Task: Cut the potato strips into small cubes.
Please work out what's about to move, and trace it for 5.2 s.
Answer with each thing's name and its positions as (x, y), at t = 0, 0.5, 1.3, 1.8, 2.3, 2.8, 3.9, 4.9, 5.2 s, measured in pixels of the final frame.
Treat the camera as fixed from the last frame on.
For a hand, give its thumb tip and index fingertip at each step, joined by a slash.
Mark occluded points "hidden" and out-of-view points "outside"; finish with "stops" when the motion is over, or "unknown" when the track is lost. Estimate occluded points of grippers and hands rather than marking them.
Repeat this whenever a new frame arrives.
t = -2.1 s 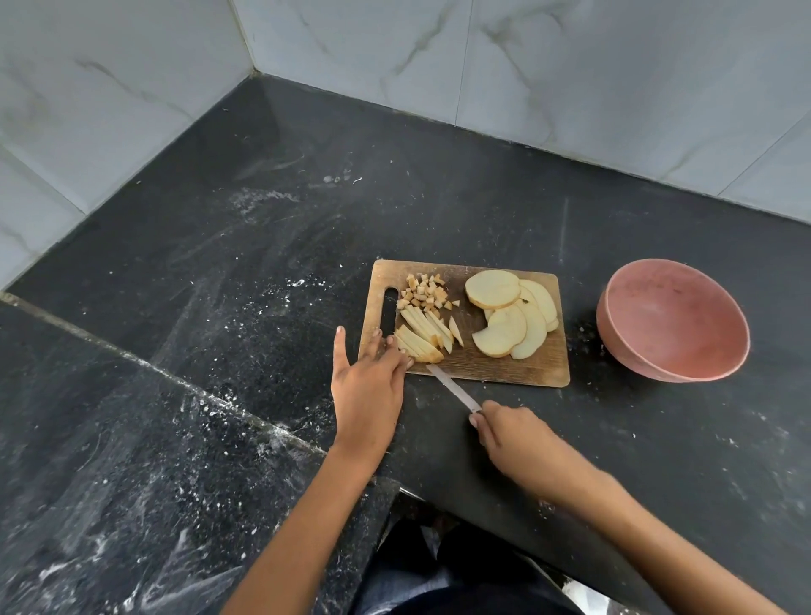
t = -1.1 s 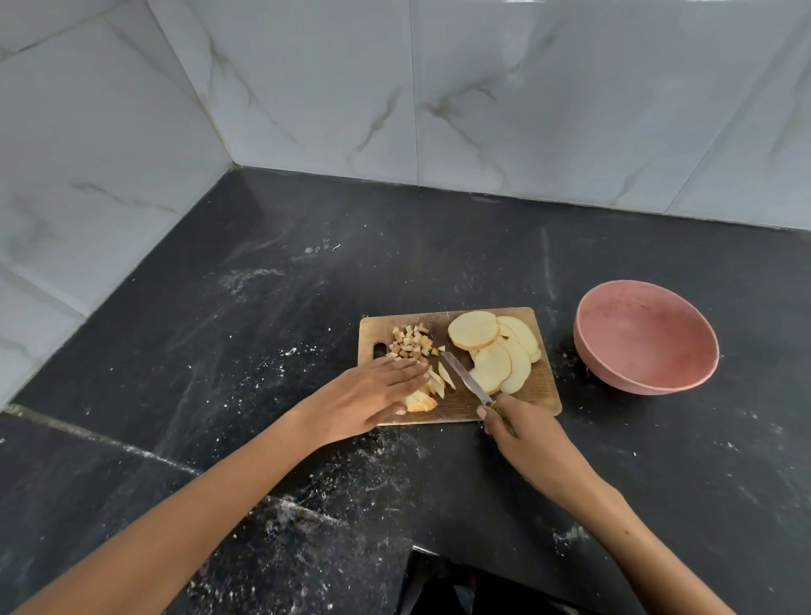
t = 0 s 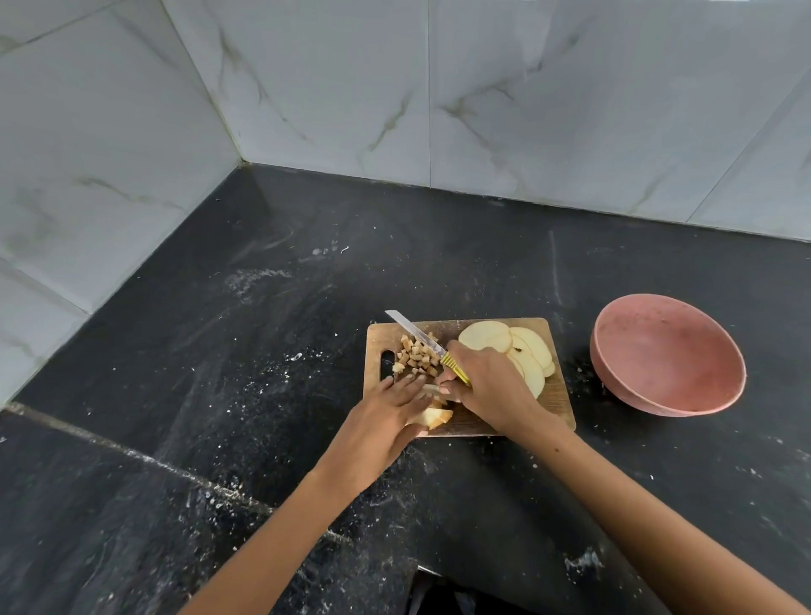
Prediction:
small knife with yellow handle: (437, 350) (431, 349) (427, 347) (426, 342) (447, 353) (429, 366) (422, 339) (474, 401) (468, 412)
left hand: (423, 429)/(434, 402) (425, 424)/(435, 396) (429, 424)/(434, 399) (431, 426)/(434, 398) (428, 425)/(436, 393) (431, 422)/(439, 399) (429, 430)/(433, 398) (448, 417)/(443, 379) (447, 429)/(442, 398)
right hand: (440, 375)/(443, 357) (443, 391)/(441, 359) (438, 384)/(431, 359) (429, 376)/(434, 362) (455, 390)/(451, 359) (437, 374)/(443, 366) (437, 366)/(432, 348) (477, 414)/(481, 433) (470, 422)/(474, 435)

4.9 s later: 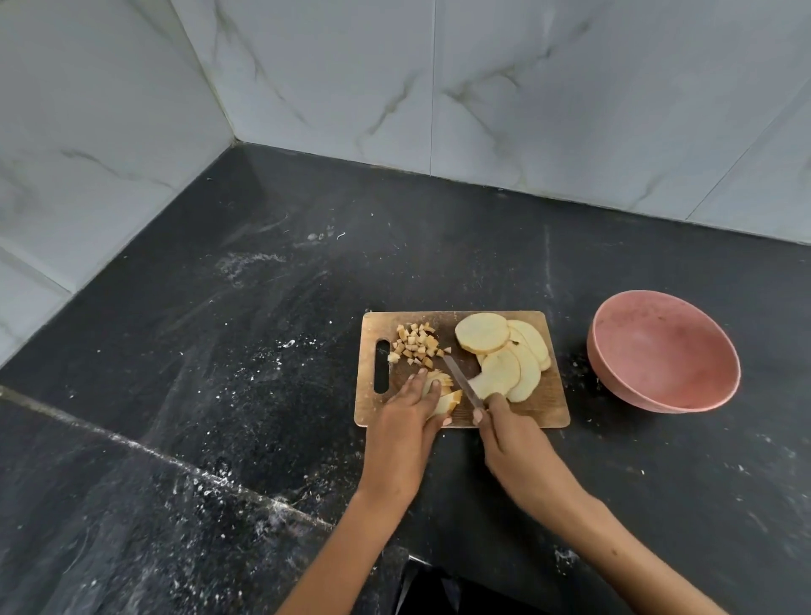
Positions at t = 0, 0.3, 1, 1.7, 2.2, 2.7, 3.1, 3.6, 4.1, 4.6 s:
small knife with yellow handle: (470, 393) (464, 404) (456, 397) (464, 405) (487, 433) (467, 399) (451, 396) (453, 401) (466, 418) (473, 413)
left hand: (443, 408)/(438, 370) (441, 420)/(437, 389) (438, 414)/(434, 384) stops
right hand: (473, 406)/(476, 425) (466, 414)/(468, 427) (460, 428)/(462, 423) (474, 435)/(470, 431) (486, 444)/(496, 463) (467, 408)/(470, 431) (455, 422)/(457, 420) (463, 434)/(461, 424) (476, 449)/(473, 444) (476, 427)/(486, 443)

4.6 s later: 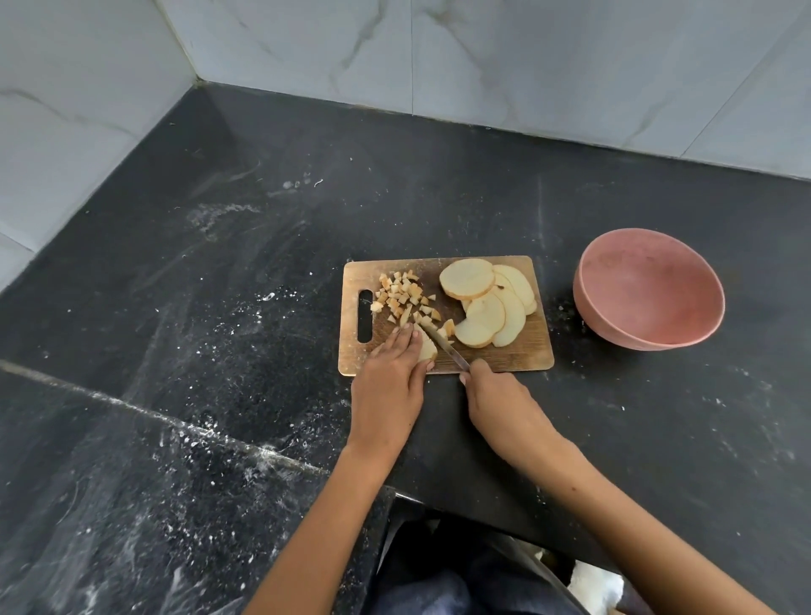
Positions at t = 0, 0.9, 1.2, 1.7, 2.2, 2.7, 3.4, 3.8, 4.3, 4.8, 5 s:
small knife with yellow handle: (457, 359) (443, 333) (440, 341) (459, 340) (446, 343) (436, 345) (438, 349) (468, 380) (446, 348) (447, 338) (438, 348)
left hand: (425, 361)/(418, 330) (435, 354)/(411, 316) (432, 353)/(412, 320) (430, 360)/(406, 321) (428, 363)/(410, 340) (429, 355)/(412, 346) (422, 364)/(406, 344) (424, 362)/(406, 346) (425, 363)/(409, 346) (426, 360)/(410, 342) (422, 364)/(407, 339)
right hand: (461, 371)/(470, 387) (446, 340)/(451, 353) (450, 356)/(450, 352) (455, 352)/(463, 368) (445, 350)/(454, 360) (449, 375)/(448, 367) (454, 381)/(451, 368) (471, 391)/(484, 411) (449, 356)/(458, 372) (449, 348)/(456, 360) (441, 359)/(447, 366)

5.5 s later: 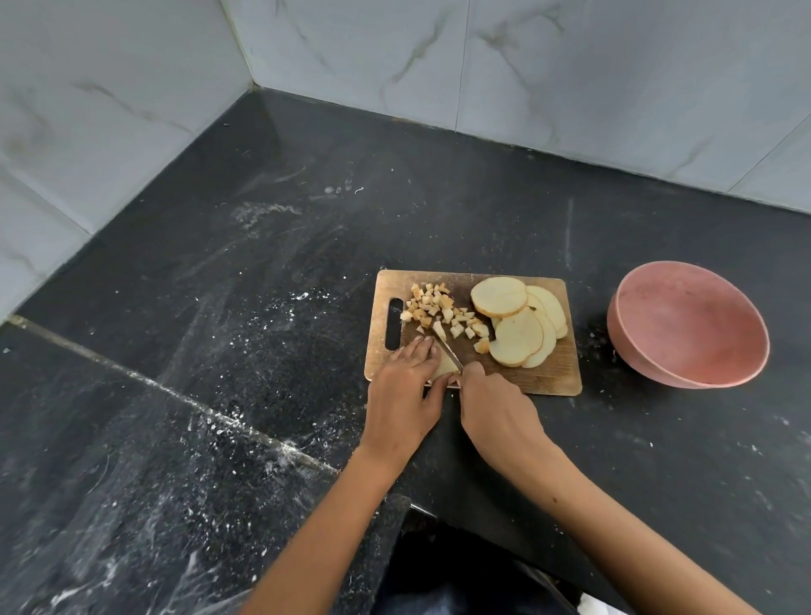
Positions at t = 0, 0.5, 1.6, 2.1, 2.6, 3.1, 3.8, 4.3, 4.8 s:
small knife with yellow handle: (456, 361) (470, 382) (472, 374) (467, 364) (452, 360) (457, 365) (499, 369) (480, 365) (459, 364)
right hand: (466, 389)/(467, 383) (479, 405)/(479, 402) (473, 380)/(484, 403) (464, 372)/(474, 390) (466, 381)/(463, 375) (470, 387)/(469, 386) (501, 379)/(506, 402) (486, 373)/(488, 382) (471, 386)/(470, 383)

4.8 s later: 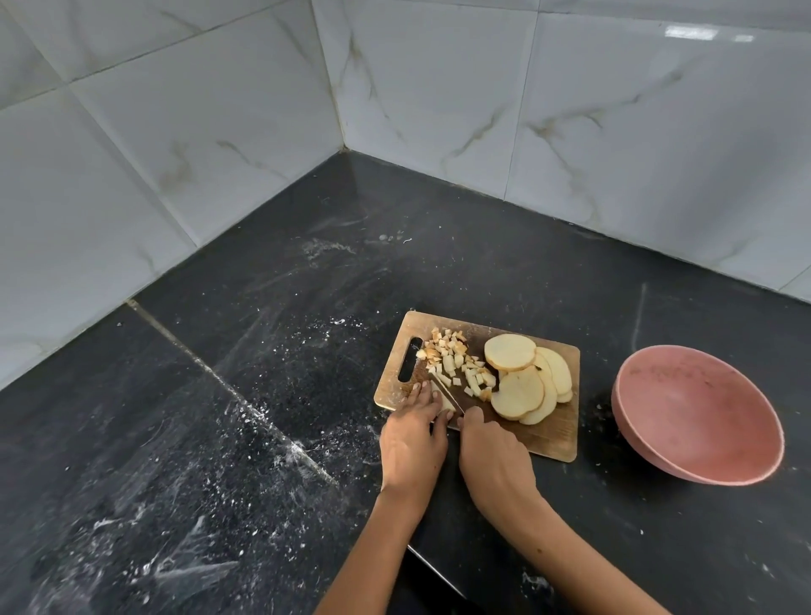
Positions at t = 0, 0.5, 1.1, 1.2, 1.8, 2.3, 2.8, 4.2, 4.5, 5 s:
small knife with yellow handle: (457, 406) (459, 409) (476, 433) (481, 431) (453, 409) (467, 428) (475, 428) (449, 410) (448, 407) (466, 423)
bunch of potato strips: (444, 398) (444, 398) (444, 398) (444, 398) (444, 398) (444, 398) (444, 398) (427, 402) hidden hidden
left hand: (441, 413)/(437, 393) (443, 427)/(442, 406) (441, 421)/(443, 408) (440, 417)/(441, 404) (437, 423)/(438, 407) (437, 427)/(441, 415) (437, 420)/(441, 415) (428, 404)/(422, 411) stops
right hand: (464, 428)/(465, 426) (470, 437)/(467, 430) (480, 443)/(486, 473) (484, 441)/(491, 472) (455, 418)/(466, 436) (471, 446)/(479, 450) (476, 436)/(488, 460) (459, 429)/(462, 431) (463, 427)/(463, 422) (484, 447)/(480, 439)

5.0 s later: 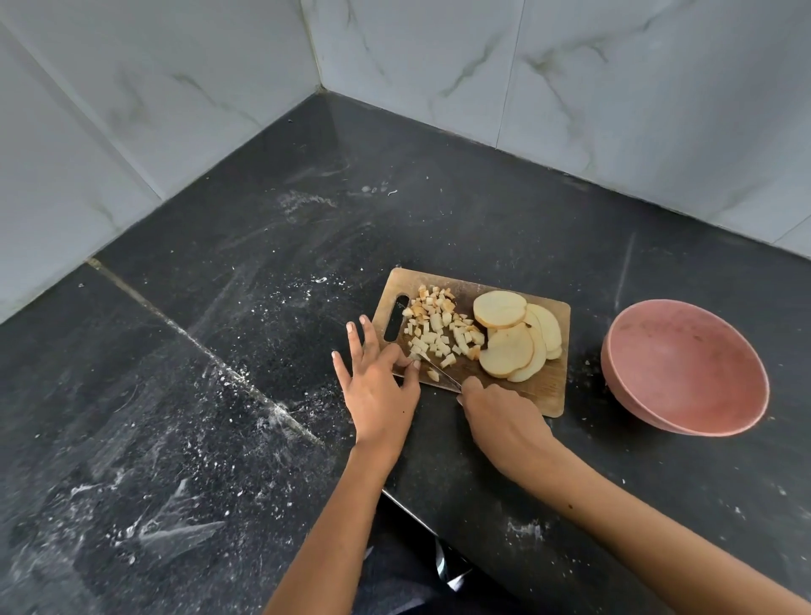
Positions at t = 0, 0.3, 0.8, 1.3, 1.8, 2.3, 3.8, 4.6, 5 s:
small knife with yellow handle: (454, 382) (467, 382) (447, 340) (457, 305) (471, 300) (485, 301) (545, 331) (533, 320) (531, 345)
pile of diced potato: (440, 327) (440, 327) (440, 327) (432, 314) (436, 318) (438, 314) (439, 301) stops
stacked round potato slices: (499, 308) (499, 308) (499, 308) (499, 308) (499, 308) (499, 308) (503, 301) (452, 367) (459, 370)
left hand: (412, 361)/(408, 370) (407, 359)/(402, 366) (412, 365)/(404, 339) (425, 348)/(425, 330) (415, 346)/(397, 302) (413, 328)/(420, 309) (499, 313)/(497, 306) (447, 376)/(441, 373) (458, 395)/(453, 393)
right hand: (472, 405)/(468, 397) (472, 390)/(481, 395) (432, 374)/(447, 366) (443, 332)/(455, 329) (460, 336)/(471, 320) (450, 341)/(476, 330) (496, 368)/(537, 328) (504, 354)/(527, 332) (505, 366)/(522, 380)

